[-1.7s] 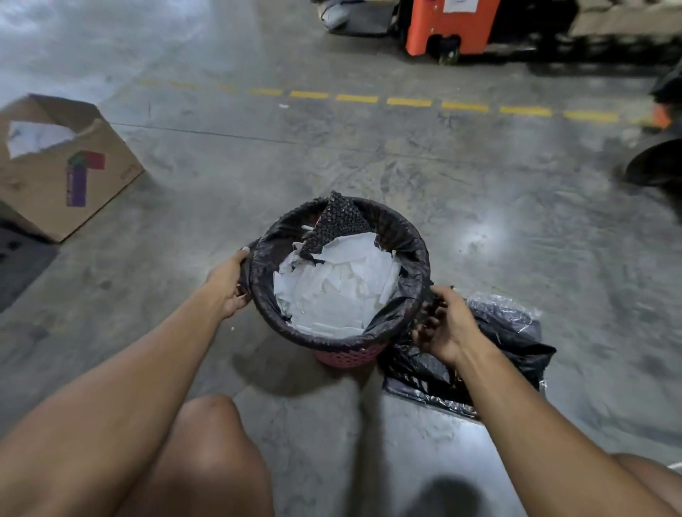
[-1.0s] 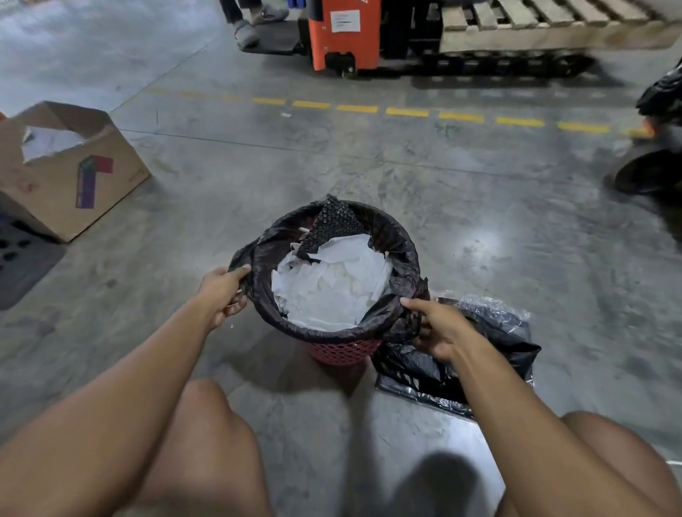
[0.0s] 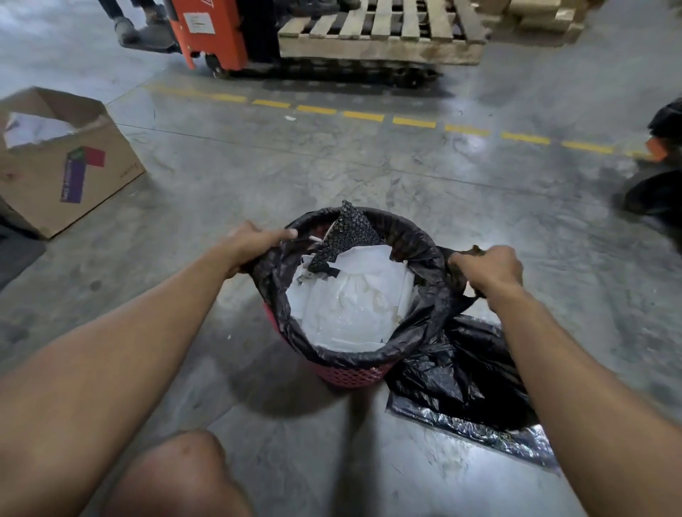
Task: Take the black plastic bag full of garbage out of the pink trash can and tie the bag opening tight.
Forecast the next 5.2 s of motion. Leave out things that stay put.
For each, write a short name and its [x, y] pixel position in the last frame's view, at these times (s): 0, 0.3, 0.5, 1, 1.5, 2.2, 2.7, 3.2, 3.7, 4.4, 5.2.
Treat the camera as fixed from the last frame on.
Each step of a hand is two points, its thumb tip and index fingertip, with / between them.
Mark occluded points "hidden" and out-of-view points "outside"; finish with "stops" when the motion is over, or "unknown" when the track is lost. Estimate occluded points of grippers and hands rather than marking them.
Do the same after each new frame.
black garbage bag full of paper waste: [352, 290] [353, 288] [353, 288] [363, 282] [356, 297] [362, 302] [356, 287] [357, 305] [351, 294] [332, 301] [355, 301]
left hand: [294, 234]/[273, 245] [275, 241]/[267, 247] [272, 237]/[274, 238] [294, 199]/[303, 196] [237, 266]/[231, 280] [249, 269]/[260, 270] [290, 175]/[291, 175] [376, 240]/[382, 249] [354, 187]/[371, 234] [344, 197]/[361, 230] [352, 252]/[348, 255]
right hand: [452, 262]/[468, 272] [466, 277]/[506, 258] [453, 268]/[450, 273] [440, 219]/[439, 223] [485, 335]/[495, 338] [484, 322]/[516, 333] [471, 176]/[472, 187] [328, 229]/[337, 225] [378, 213]/[372, 209] [348, 285]/[354, 291] [374, 235]/[365, 236]

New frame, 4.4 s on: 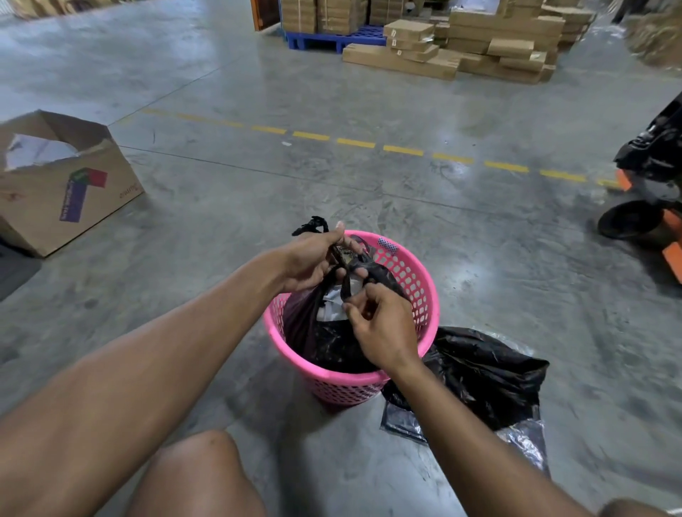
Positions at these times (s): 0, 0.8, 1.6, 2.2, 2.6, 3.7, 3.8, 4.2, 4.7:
black garbage bag full of paper waste: [332, 318] [354, 318] [350, 317] [355, 323] [354, 322] [341, 320] [341, 321] [345, 328] [351, 327]
left hand: [343, 223]/[359, 253] [351, 273]/[347, 275] [273, 302]/[277, 290] [360, 250]/[371, 258] [352, 260]/[350, 282] [334, 269]/[342, 274] [335, 265]/[343, 277] [344, 277]/[341, 282] [333, 268]/[342, 286]
right hand: [347, 303]/[353, 308] [371, 257]/[363, 258] [410, 285]/[417, 284] [380, 261]/[379, 258] [372, 259]/[363, 224] [348, 329]/[357, 328] [352, 325]/[357, 321] [355, 297]/[348, 290] [356, 278]/[352, 265]

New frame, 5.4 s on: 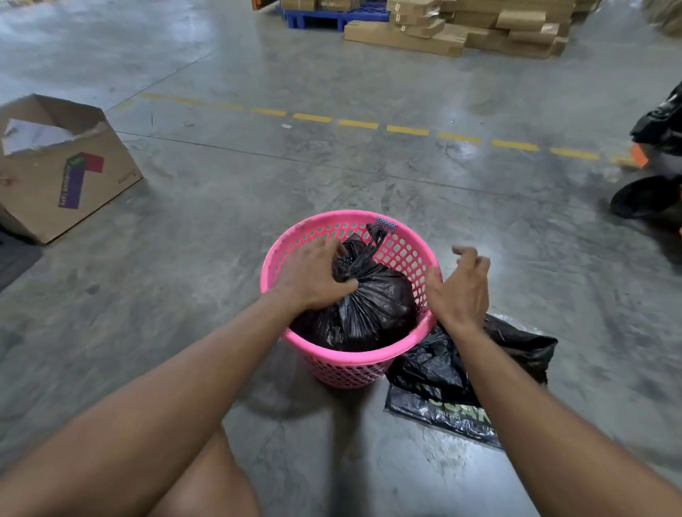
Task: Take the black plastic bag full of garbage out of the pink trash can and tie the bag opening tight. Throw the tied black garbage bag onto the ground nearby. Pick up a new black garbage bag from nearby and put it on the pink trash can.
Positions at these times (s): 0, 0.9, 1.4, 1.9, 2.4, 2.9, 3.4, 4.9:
black garbage bag full of paper waste: [358, 301] [367, 229] [246, 186] [157, 244] [56, 295] [26, 281] [46, 275] [46, 275]
left hand: [355, 282]/[343, 259] [347, 147]/[341, 137] [79, 89]/[70, 90] outside outside outside outside [385, 362]/[376, 351]
right hand: [430, 266]/[454, 253] [456, 237]/[454, 235] [187, 165]/[234, 130] [68, 256]/[94, 184] [2, 274]/[19, 212] outside [4, 225]/[12, 222] [500, 334]/[531, 344]

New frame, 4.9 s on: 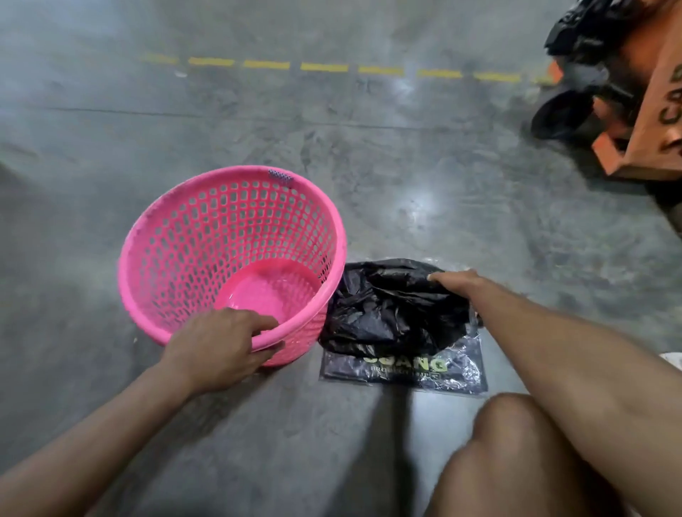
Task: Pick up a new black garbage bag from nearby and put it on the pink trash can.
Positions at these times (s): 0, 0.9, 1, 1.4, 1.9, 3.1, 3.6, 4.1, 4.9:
new empty black garbage bag: [396, 307] [437, 156] [418, 99] [175, 72] [203, 254] [188, 273] [190, 261] [191, 253] [191, 272]
left hand: [284, 342]/[278, 330] [296, 352]/[281, 322] [277, 296]/[273, 290] [123, 92]/[174, 133] [203, 248]/[189, 239] [159, 226]/[159, 208] [34, 202]/[73, 210] [86, 256]/[79, 212] [130, 261]/[74, 177]
right hand: [424, 280]/[456, 283] [481, 126]/[486, 117] [473, 59]/[476, 40] [375, 22]/[362, 11] [256, 204]/[277, 206] [280, 184]/[271, 195] [346, 176]/[344, 170] [356, 210]/[344, 202] [296, 220]/[280, 207]

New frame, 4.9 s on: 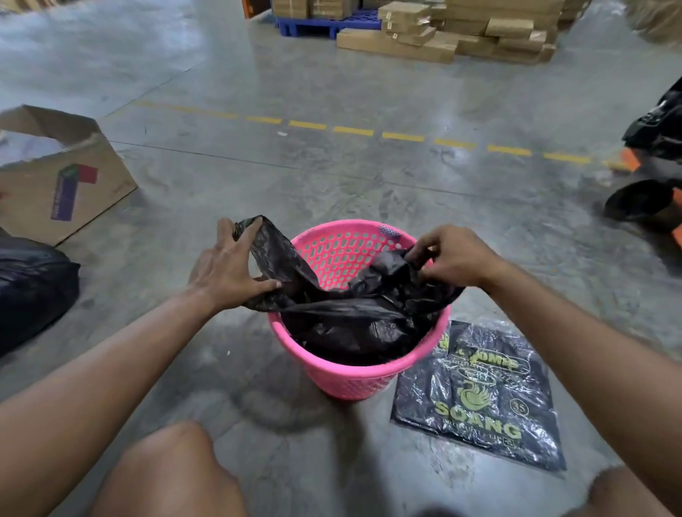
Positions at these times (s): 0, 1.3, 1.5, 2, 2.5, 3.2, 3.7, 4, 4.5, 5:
pink perforated trash can: [358, 307] [358, 307] [358, 307] [358, 307] [358, 307] [358, 307] [358, 307] [358, 307] [359, 307] [370, 297]
new empty black garbage bag: [354, 304] [355, 323] [356, 321] [356, 312] [354, 312] [355, 301] [355, 300] [357, 300] [359, 300] [369, 291]
left hand: [284, 286]/[258, 219] [263, 375]/[252, 275] [274, 362]/[256, 270] [257, 248]/[251, 244] [296, 261]/[290, 257] [304, 236]/[301, 250] [277, 256]/[288, 279] [283, 270]/[290, 282] [286, 274]/[286, 274] [295, 270]/[299, 263]
right hand: [419, 273]/[405, 260] [457, 369]/[460, 292] [450, 362]/[457, 291] [457, 240]/[454, 244] [411, 256]/[414, 258] [395, 227]/[404, 238] [438, 261]/[431, 276] [433, 288]/[427, 292] [438, 276]/[429, 283] [446, 284]/[443, 280]

